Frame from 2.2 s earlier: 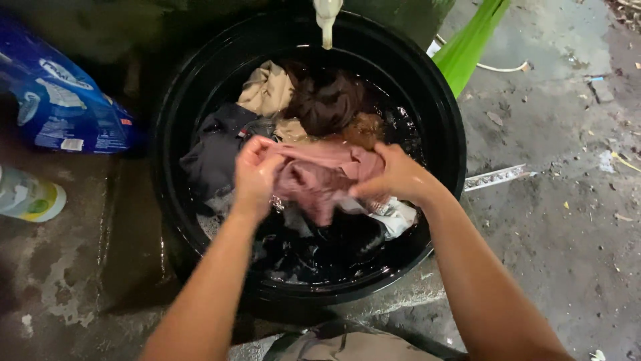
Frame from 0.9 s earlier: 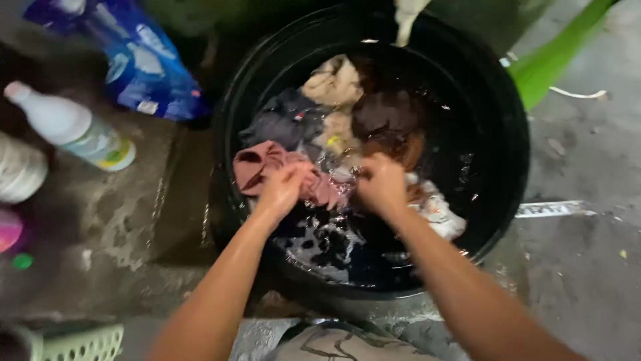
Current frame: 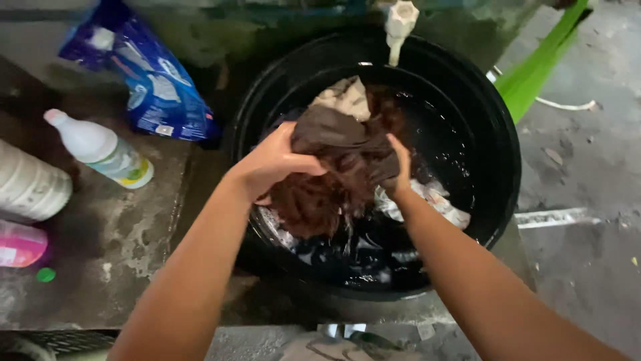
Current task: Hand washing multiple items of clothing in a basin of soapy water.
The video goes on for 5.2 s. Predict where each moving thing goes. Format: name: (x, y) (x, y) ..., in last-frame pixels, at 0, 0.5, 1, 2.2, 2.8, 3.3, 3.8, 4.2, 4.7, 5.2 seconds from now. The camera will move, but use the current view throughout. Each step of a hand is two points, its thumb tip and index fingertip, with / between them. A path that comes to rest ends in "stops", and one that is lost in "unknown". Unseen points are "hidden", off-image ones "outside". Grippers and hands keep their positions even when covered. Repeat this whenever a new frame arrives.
brown two-tone garment: (330, 165) (324, 154) (334, 120) (323, 197) (339, 198) (322, 178) (326, 147) (311, 119) (334, 153) (333, 175)
left hand: (322, 169)/(334, 147) (342, 207)/(337, 175) (316, 174)/(316, 164) (295, 211)/(319, 170) (308, 194)/(318, 176) (302, 186)/(305, 162) (334, 127)/(323, 64) (295, 64)/outside (281, 167)/(311, 141) (309, 201)/(319, 174)
right hand: (381, 149)/(389, 127) (345, 134)/(332, 123) (333, 141)/(323, 131) (359, 227)/(334, 170) (359, 204)/(350, 176) (348, 188)/(350, 164) (369, 197)/(369, 188) (337, 178)/(345, 148) (389, 142)/(386, 131) (357, 188)/(354, 162)

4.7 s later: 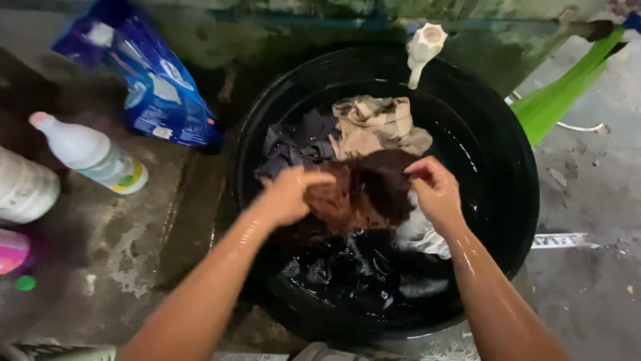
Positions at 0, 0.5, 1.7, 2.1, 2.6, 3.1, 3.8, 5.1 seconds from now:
brown two-tone garment: (356, 193) (349, 201) (362, 178) (342, 193) (342, 193) (337, 180) (409, 174) (376, 154)
left hand: (300, 209)/(333, 183) (324, 229)/(336, 201) (339, 178)/(349, 126) (313, 214)/(330, 176) (323, 205)/(330, 187) (319, 197)/(319, 179) (413, 148)/(481, 63) (304, 106)/(339, 120)
right hand: (414, 184)/(413, 173) (374, 216)/(372, 187) (408, 197)/(412, 184) (376, 191)/(356, 166) (354, 203)/(348, 171) (355, 189)/(355, 170) (385, 155)/(377, 143) (449, 139)/(413, 132)

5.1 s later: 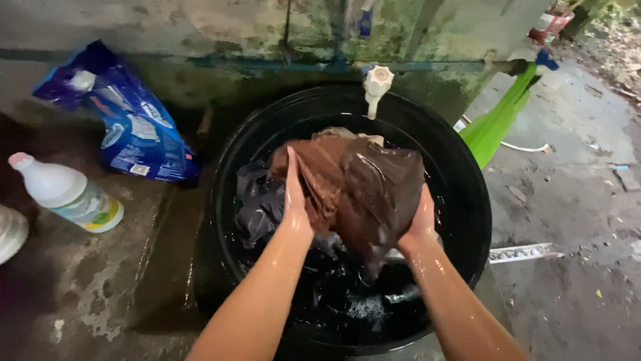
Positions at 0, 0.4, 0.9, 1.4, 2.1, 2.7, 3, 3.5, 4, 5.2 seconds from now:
brown two-tone garment: (356, 191) (378, 191) (341, 199) (343, 205) (361, 225) (364, 239) (379, 245) (407, 262) outside outside
left hand: (289, 152)/(320, 162) (333, 139)/(367, 146) (294, 169)/(321, 169) (375, 158)/(381, 169) (417, 195)/(401, 199) (417, 210)/(400, 211) (436, 224)/(423, 220) (469, 233)/(461, 245) (536, 303)/(552, 344) outside
right hand: (416, 176)/(386, 170) (388, 200)/(369, 184) (375, 193)/(380, 175) (333, 292)/(324, 257) (330, 277)/(325, 270) (304, 268)/(292, 249) (329, 281)/(311, 257) (382, 346)/(380, 308) outside outside

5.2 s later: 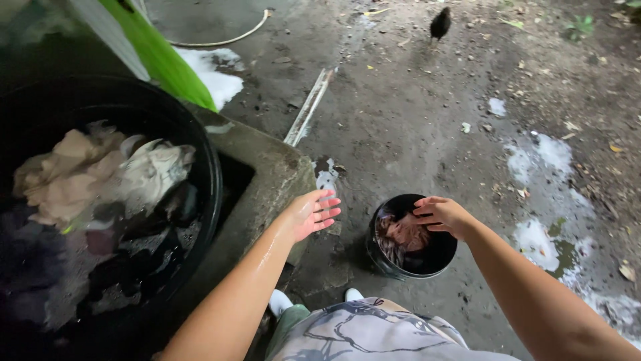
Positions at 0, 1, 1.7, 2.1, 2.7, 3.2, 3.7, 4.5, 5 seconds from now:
black garment: (140, 251) (163, 231) (155, 245) (74, 240) outside (25, 271) (56, 301) (64, 265) (194, 245)
left hand: (324, 192)/(332, 193) (185, 243)/(170, 232) (191, 254)/(175, 239) (102, 228)/(85, 225) outside outside outside (76, 297)/(45, 299) (204, 273)/(193, 254)
right hand: (424, 208)/(415, 205) (212, 233)/(185, 215) (204, 234)/(187, 222) (149, 220)/(147, 201) (77, 213)/(85, 198) (143, 240)/(162, 225) (204, 230)/(184, 223) (172, 226)/(142, 208) (238, 237)/(216, 224)

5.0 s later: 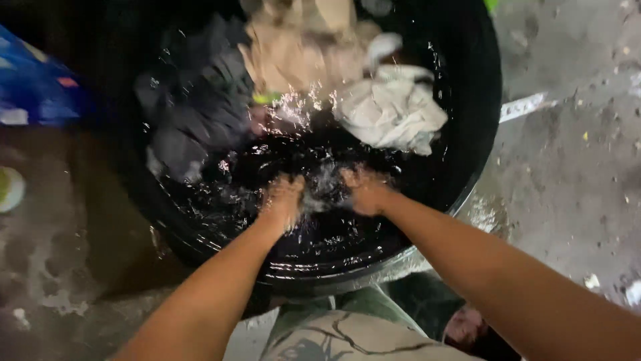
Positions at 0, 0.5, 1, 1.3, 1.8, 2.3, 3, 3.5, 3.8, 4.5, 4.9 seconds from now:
black garment: (322, 191) (315, 195) (314, 172) (313, 163) (327, 175) (323, 165) (315, 134) (276, 79) (391, 17) (366, 4) (337, 80)
left hand: (297, 209)/(300, 179) (306, 197)/(294, 195) (259, 151)/(254, 133) (232, 129)/(214, 111) (284, 172)/(294, 164) (303, 150)/(304, 134) (313, 169)/(280, 106) (289, 90)/(248, 22) (380, 62)/outside (269, 63)/(238, 6) (284, 21)/outside
right hand: (348, 202)/(340, 168) (348, 194)/(345, 183) (373, 184)/(398, 138) (398, 150)/(432, 111) (374, 178)/(329, 133) (339, 158)/(338, 137) (358, 141)/(360, 119) (301, 177)/(305, 78) (280, 118)/(280, 95) outside (384, 87)/(370, 97)

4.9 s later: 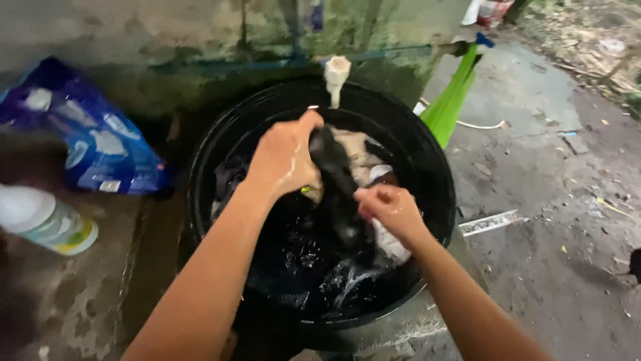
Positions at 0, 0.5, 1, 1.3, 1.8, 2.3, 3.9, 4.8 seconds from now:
black garment: (335, 186) (340, 180) (322, 124) (310, 180) (316, 239) (314, 241) (318, 240) (321, 177)
left hand: (312, 157)/(319, 127) (329, 188)/(301, 139) (284, 102)/(273, 86) (296, 158)/(290, 134) (289, 258)/(300, 224) (299, 255)/(301, 236) (288, 233)/(297, 214) (313, 200)/(300, 159)
right hand: (361, 191)/(356, 200) (341, 170)/(351, 133) (359, 167)/(387, 103) (311, 206)/(322, 149) (341, 251)/(320, 208) (329, 256)/(332, 237) (353, 250)/(347, 231) (344, 155)/(342, 145)

